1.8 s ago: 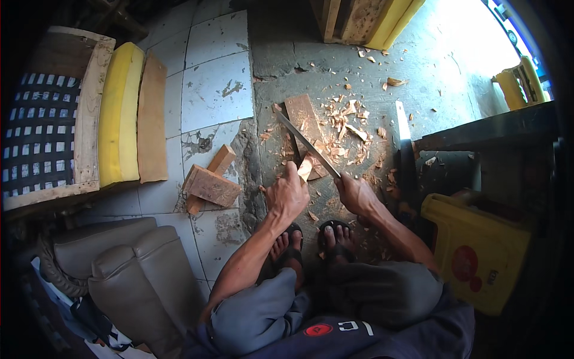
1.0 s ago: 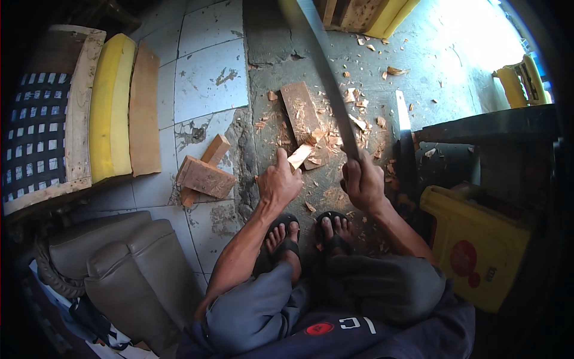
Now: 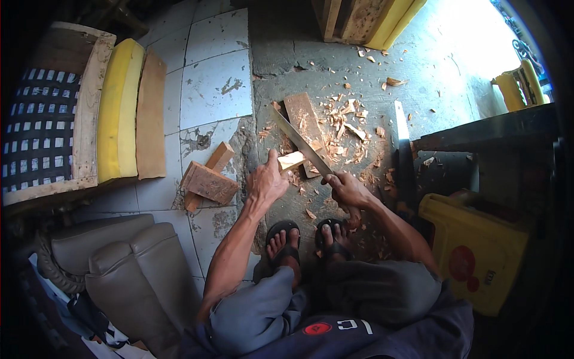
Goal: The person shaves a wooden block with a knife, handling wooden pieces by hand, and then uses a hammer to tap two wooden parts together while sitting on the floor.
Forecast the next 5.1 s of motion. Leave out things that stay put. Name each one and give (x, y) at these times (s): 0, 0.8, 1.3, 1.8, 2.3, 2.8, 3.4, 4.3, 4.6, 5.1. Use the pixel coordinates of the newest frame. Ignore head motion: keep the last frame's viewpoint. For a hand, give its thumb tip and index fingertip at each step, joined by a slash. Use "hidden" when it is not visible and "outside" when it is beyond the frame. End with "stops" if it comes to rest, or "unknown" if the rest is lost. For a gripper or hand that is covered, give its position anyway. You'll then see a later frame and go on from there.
long machete knife with wooden handle: (310, 153) (314, 154) (308, 133) (317, 150) (333, 139) (339, 158) (337, 162) (359, 163) stops
curved carved wooden piece: (291, 161) (295, 161) (288, 162) (292, 160) (286, 155) (291, 158) (291, 158) (327, 182) (321, 197) (328, 201)
left hand: (288, 176)/(273, 160) (292, 174)/(273, 156) (285, 175)/(266, 157) (286, 171)/(267, 153) (272, 157)/(272, 159) (280, 164)/(276, 168) (280, 164)/(276, 166) (311, 212)/(311, 195) (307, 229)/(307, 214) (273, 196)/(280, 196)
right hand: (330, 178)/(331, 183) (332, 178)/(333, 178) (335, 169)/(335, 171) (338, 176)/(343, 174) (349, 175)/(350, 182) (350, 190)/(354, 190) (348, 195)/(353, 191) (315, 207)/(303, 194) (310, 223)/(309, 215) (311, 213)/(314, 207)

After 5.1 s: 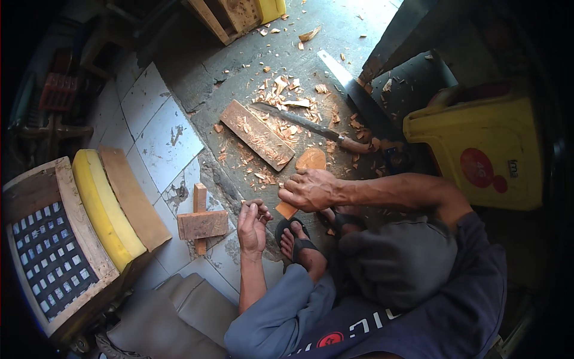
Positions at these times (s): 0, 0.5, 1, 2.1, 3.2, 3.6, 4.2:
curved carved wooden piece: (302, 181) (305, 186) (296, 179) (306, 177) (283, 173) (268, 164) (271, 167)
left hand: (252, 205)/(260, 201) (257, 205)/(262, 201) (261, 202)/(266, 200) (286, 206)/(287, 186) (273, 203)/(272, 187) (269, 196)/(266, 182) (273, 197)/(269, 184)
right hand: (293, 201)/(293, 193) (296, 205)/(295, 198) (293, 193)/(284, 173) (306, 151)/(290, 142) (337, 148)/(342, 131) (327, 146)/(329, 127) (324, 208)/(334, 195)

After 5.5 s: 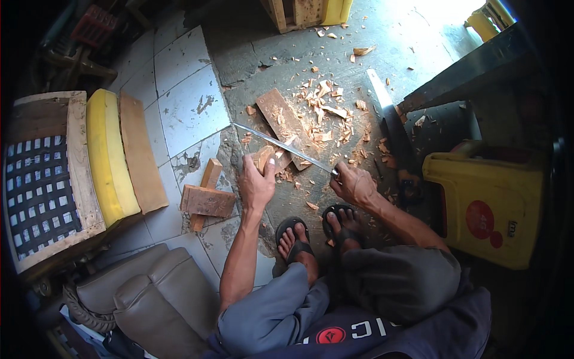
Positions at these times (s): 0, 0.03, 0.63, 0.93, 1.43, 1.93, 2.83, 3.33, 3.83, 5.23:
long machete knife with wooden handle: (299, 153) (299, 152) (298, 143) (294, 143) (292, 141) (291, 137) (298, 132) (303, 110) (273, 107) (285, 142)
curved carved wooden piece: (272, 160) (273, 160) (277, 151) (279, 153) (281, 153) (282, 152) (277, 153) (303, 162) (272, 140) (275, 152)
left hand: (270, 160)/(255, 156) (270, 160)/(255, 155) (276, 150)/(261, 146) (279, 154)/(264, 150) (279, 154)/(263, 152) (283, 157)/(267, 152) (276, 157)/(260, 155) (314, 193)/(302, 183) (267, 146)/(257, 130) (270, 163)/(256, 155)
right hand: (334, 181)/(341, 175) (333, 180)/(340, 173) (326, 170)/(334, 166) (323, 168)/(331, 163) (320, 168)/(329, 162) (323, 166)/(333, 160) (325, 162)/(335, 156) (310, 167)/(318, 158) (305, 153)/(307, 135) (306, 167)/(309, 161)

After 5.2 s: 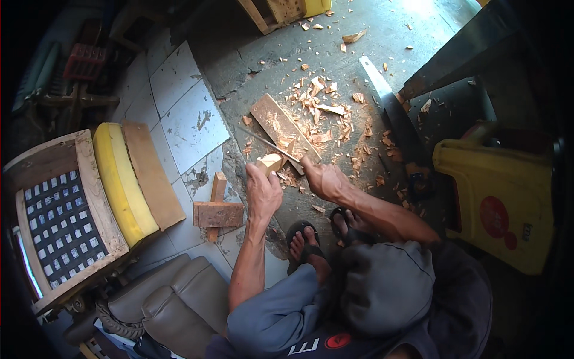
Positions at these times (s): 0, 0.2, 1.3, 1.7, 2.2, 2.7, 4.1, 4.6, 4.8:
long machete knife with wooden handle: (281, 151) (265, 144) (258, 140) (272, 129) (267, 135) (286, 147) (287, 145) (268, 136) (267, 136)
left hand: (269, 173)/(254, 168) (270, 174)/(257, 168) (276, 176)/(260, 172) (281, 172)/(264, 168) (274, 171)/(257, 166) (270, 169)/(253, 161) (265, 173)/(252, 163) (269, 174)/(252, 164) (271, 172)/(252, 164)

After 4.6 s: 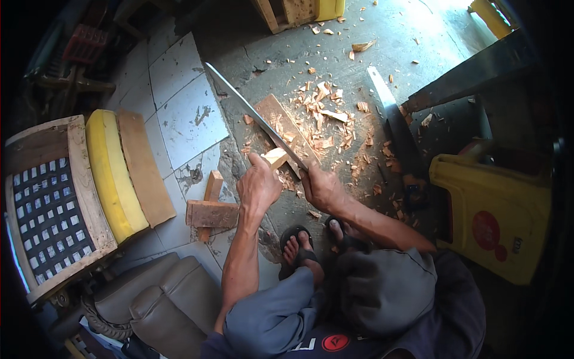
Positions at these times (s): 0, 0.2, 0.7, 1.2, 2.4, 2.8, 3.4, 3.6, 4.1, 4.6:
long machete knife with wooden handle: (274, 136) (272, 136) (290, 147) (280, 150) (262, 154) (267, 152) (279, 156) (260, 157) (263, 152) (285, 153)
curved carved wooden piece: (276, 157) (277, 157) (281, 162) (284, 161) (284, 164) (284, 164) (277, 166) (280, 161) (281, 162) (285, 166)
left hand: (271, 175)/(255, 164) (273, 174)/(254, 164) (282, 174)/(262, 164) (278, 177)/(255, 171) (279, 171)/(262, 173) (279, 172)/(261, 173) (277, 169)/(259, 172) (274, 166)/(263, 171) (275, 169)/(261, 173) (278, 169)/(259, 169)
right hand: (307, 175)/(308, 168) (306, 172)/(308, 165) (318, 173)/(322, 169) (311, 179)/(310, 172) (308, 181)/(306, 173) (308, 179)/(307, 172) (312, 175)/(311, 169) (309, 176)/(306, 170) (311, 173)/(311, 168) (321, 171)/(321, 168)

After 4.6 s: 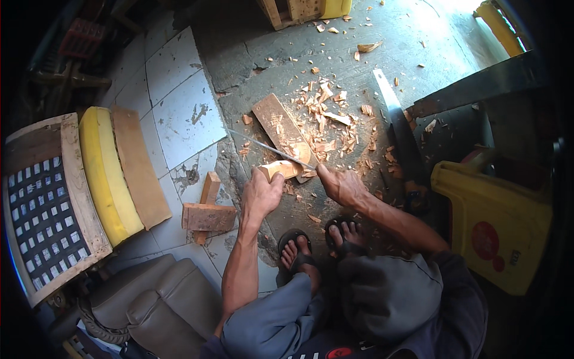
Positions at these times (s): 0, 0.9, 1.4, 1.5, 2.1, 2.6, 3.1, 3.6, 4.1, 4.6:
long machete knife with wooden handle: (285, 155) (322, 165) (351, 181) (351, 179) (356, 157) (350, 146) (332, 186) (342, 177) (339, 165) (338, 170)
curved carved wooden piece: (285, 169) (279, 175) (281, 174) (279, 174) (283, 170) (279, 172) (275, 165) (272, 168) (273, 168) (271, 159)
left hand: (278, 173)/(258, 171) (276, 193)/(259, 184) (274, 193)/(258, 183) (273, 193)/(258, 184) (274, 191)/(261, 180) (271, 190)/(257, 180) (275, 183)/(257, 179) (270, 191)/(254, 183) (270, 192)/(254, 184) (273, 187)/(257, 180)
right hand: (322, 175)/(322, 172) (356, 195)/(360, 191) (398, 198)/(394, 188) (400, 194)/(395, 185) (409, 164)/(408, 153) (394, 129)/(396, 130) (370, 216)/(371, 209) (395, 195)/(381, 179) (391, 171)/(387, 164) (379, 184)/(380, 180)

